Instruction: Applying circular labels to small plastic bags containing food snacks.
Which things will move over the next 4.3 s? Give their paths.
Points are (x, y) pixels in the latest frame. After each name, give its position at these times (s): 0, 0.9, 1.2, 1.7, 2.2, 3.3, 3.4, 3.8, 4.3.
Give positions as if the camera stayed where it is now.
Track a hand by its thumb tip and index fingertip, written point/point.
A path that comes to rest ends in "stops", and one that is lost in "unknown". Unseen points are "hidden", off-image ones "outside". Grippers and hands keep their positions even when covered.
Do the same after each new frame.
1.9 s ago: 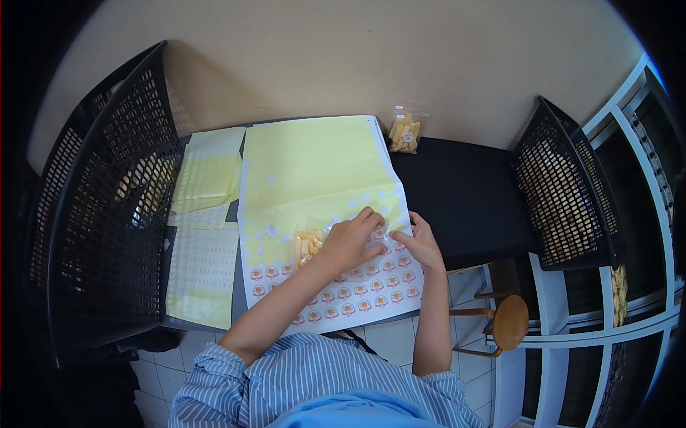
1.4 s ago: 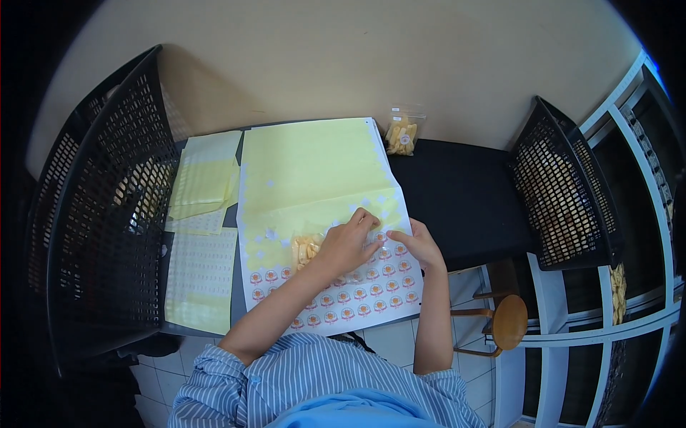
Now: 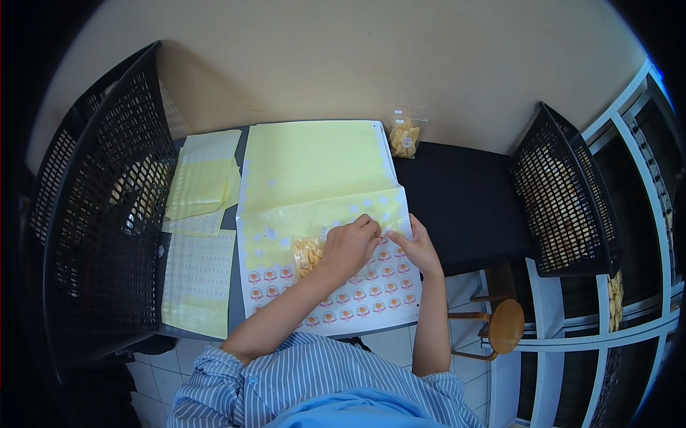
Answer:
clear bag of yellow snack sticks: (309, 255) (307, 294) (300, 297) (290, 275) (269, 253) (262, 255) (263, 255) (262, 255) (265, 260)
round white and orange sticker: hidden (356, 226) (357, 240) (353, 218) (336, 217) (251, 270) (251, 270) (251, 271) (257, 271)
left hand: (379, 241)/(374, 237) (339, 242)/(341, 233) (301, 233)/(300, 211) (246, 253)/(240, 220) (254, 281)/(250, 257) (253, 283)/(246, 258) (253, 283)/(246, 257) (256, 286)/(249, 261) (255, 288)/(251, 265)
right hand: (387, 231)/(390, 218) (368, 238)/(367, 237) (352, 250)/(361, 246) (311, 271)/(352, 226) (300, 254)/(325, 228) (258, 271)/(264, 270) (259, 271)/(265, 270) (255, 273)/(268, 276) (261, 271)/(283, 269)

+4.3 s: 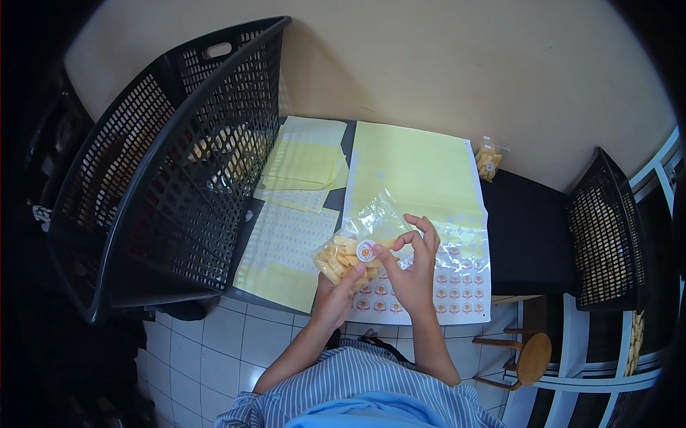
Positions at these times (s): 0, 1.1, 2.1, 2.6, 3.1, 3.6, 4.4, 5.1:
clear bag of yellow snack sticks: (359, 246) (272, 337) (297, 344) (301, 341) (283, 350) (270, 292) (377, 233) (377, 237)
round white and orange sticker: (367, 250) hidden (294, 349) (297, 345) (279, 355) (274, 308) hidden hidden
yellow sheet of small white labels: (284, 255) (284, 255) (291, 268) (291, 268) (288, 262) stops
small white label: hidden hidden hidden hidden (283, 260) (337, 243) (367, 228) (353, 230)
left hand: (359, 266)/(354, 245) (255, 350)/(254, 326) (277, 317)/(282, 311) (282, 313)/(286, 307) (260, 350)/(260, 326) (270, 324)/(255, 290) (369, 253)/(363, 214) (360, 262)/(358, 215)
right hand: (374, 250)/(396, 251) (303, 292)/(297, 264) (281, 314)/(275, 301) (278, 309)/(276, 301) (288, 261)/(285, 257) (337, 252)/(340, 235) (375, 232)/(394, 216) (357, 231)/(389, 218)

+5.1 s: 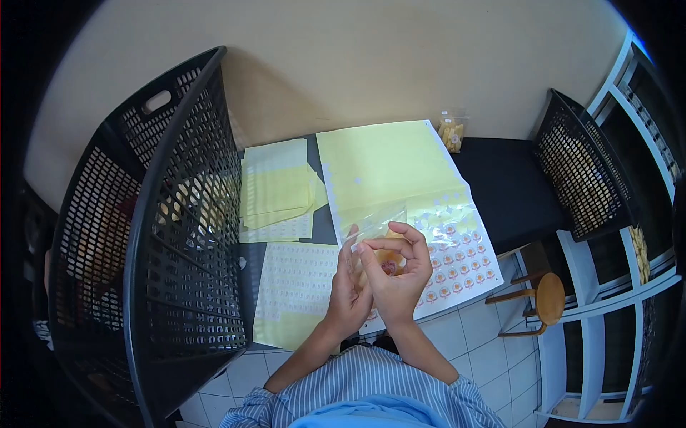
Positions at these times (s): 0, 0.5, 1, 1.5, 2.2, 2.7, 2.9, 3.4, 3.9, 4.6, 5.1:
clear bag of yellow snack sticks: (382, 246) (417, 249) (476, 215) (467, 184) (448, 144) (454, 137) stops
clear bag of yellow snack sticks: hidden hidden hidden hidden hidden hidden hidden hidden (220, 188) (183, 129) (309, 23)
round white and orange sticker: hidden hidden hidden (465, 195) (449, 152) (457, 146) stops
small white label: (358, 247) (400, 238) (454, 210) (441, 172) (435, 136) hidden hidden hidden hidden hidden hidden
left hand: (373, 274)/(355, 230) (412, 280)/(390, 231) (466, 249)/(452, 209) (453, 215)/(416, 183) (382, 264)/(355, 243) (301, 363)/(271, 363) outside (69, 196)/(65, 184) (204, 268)/(200, 229) (172, 158)/(171, 142) (239, 67)/(254, 7)
right hand: (362, 247)/(389, 225) (395, 243)/(425, 218) (454, 218)/(480, 188) (471, 202)/(467, 189) (448, 159)/(452, 148) (479, 164)/(486, 149) (478, 182)/(479, 165) (358, 287)/(346, 263) (351, 290)/(343, 265) (358, 289)/(352, 262) (379, 252)/(400, 183)

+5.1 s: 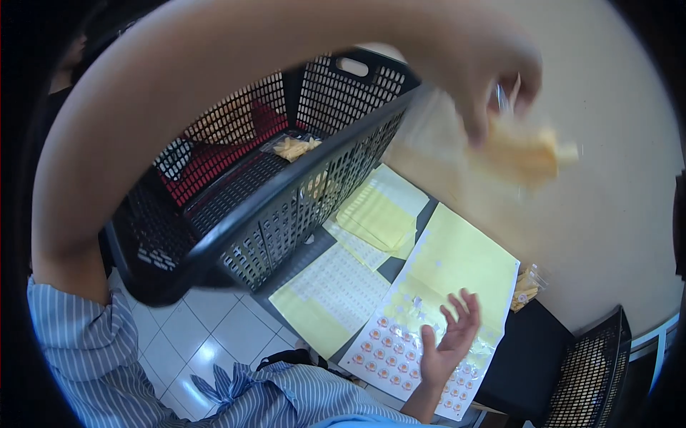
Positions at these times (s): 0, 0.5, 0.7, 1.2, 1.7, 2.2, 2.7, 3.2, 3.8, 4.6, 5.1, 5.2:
clear bag of yellow snack sticks: (520, 150) (461, 303) (456, 303) (415, 321) (414, 337) (406, 338) (406, 349) (399, 349) (264, 368) (279, 373) stops
left hand: (465, 142)/(499, 102) (488, 279)/(523, 194) (480, 282)/(476, 187) (419, 314)/(423, 293) (430, 338)/(433, 307) (424, 335)/(421, 292) (416, 325)/(408, 276) (395, 313)/(391, 265) (246, 321)/(258, 319) (287, 329)/(287, 322) (290, 332)/(291, 328) (290, 332)/(292, 329)
right hand: (418, 326)/(471, 294) (451, 342)/(474, 313) (443, 336)/(460, 310) (463, 351)/(464, 321) (439, 336)/(445, 331) (432, 337)/(434, 332) (446, 339)/(435, 331) (447, 335)/(428, 328) (340, 353)/(333, 346) (303, 334)/(300, 318) (293, 332)/(296, 323) (292, 331)/(296, 324)

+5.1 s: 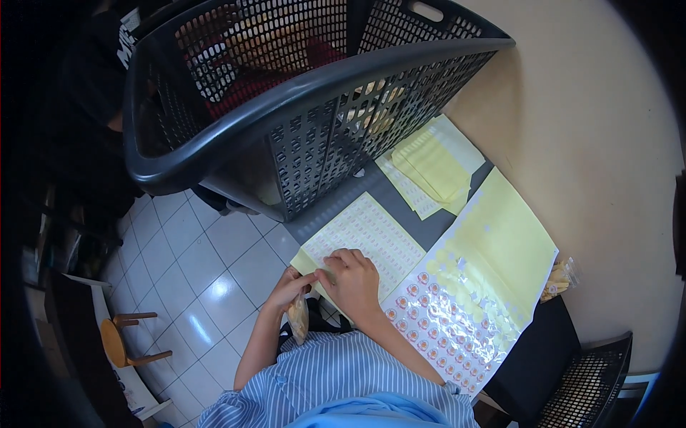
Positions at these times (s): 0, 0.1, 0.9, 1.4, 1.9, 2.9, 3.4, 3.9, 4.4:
clear bag of yellow snack sticks: (298, 318) (298, 317) (295, 317) (308, 299) (470, 289) (465, 294) (459, 296) (453, 296) (455, 290)
small white label: hidden hidden (339, 251) hidden hidden (511, 311) (486, 314) (472, 307) (470, 301)
left hand: (317, 274)/(319, 270) (317, 273)/(320, 270) (301, 264)/(307, 260) (291, 278)/(285, 236) (468, 294)/(483, 258) (468, 298)/(478, 269) (463, 305)/(473, 276) stops
right hand: (323, 273)/(328, 264) (322, 272)/(328, 265) (339, 256)/(340, 255) (365, 339)/(347, 331) (511, 315)/(502, 283) (508, 314)/(529, 300) (484, 316)/(512, 296) (471, 308)/(503, 290) (472, 293)/(503, 283)

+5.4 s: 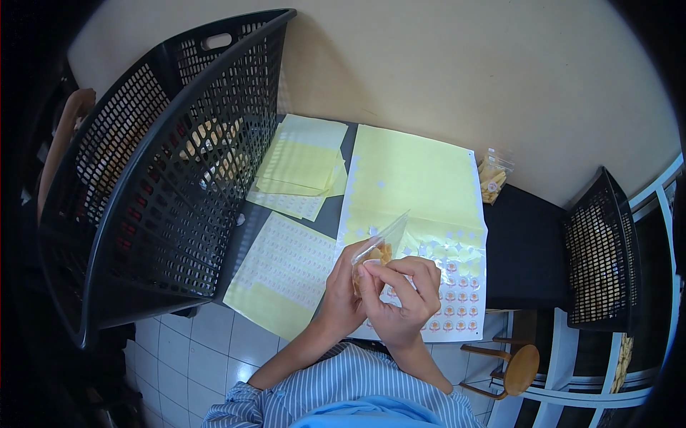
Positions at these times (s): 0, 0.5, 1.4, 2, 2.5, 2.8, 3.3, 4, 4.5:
clear bag of yellow snack sticks: (377, 253) (377, 253) (388, 253) (399, 253) (410, 257) (361, 268) (366, 272) (359, 277) (359, 277)
small white label: (362, 263) (362, 264) (368, 262) (377, 257) (390, 258) (333, 256) hidden hidden hidden
left hand: (383, 275)/(373, 240) (382, 276)/(373, 240) (392, 279)/(379, 242) (407, 280)/(385, 238) (419, 281)/(392, 236) (364, 262)/(339, 231) (376, 269)/(349, 225) (443, 301)/(434, 265) (442, 283)/(445, 258)
right hand: (360, 272)/(370, 270) (359, 272)/(369, 270) (367, 272)/(376, 269) (360, 295)/(376, 265) (374, 303)/(396, 266) (417, 289)/(431, 269) (459, 285)/(483, 270) (471, 263)/(477, 257) (461, 266)/(454, 256)

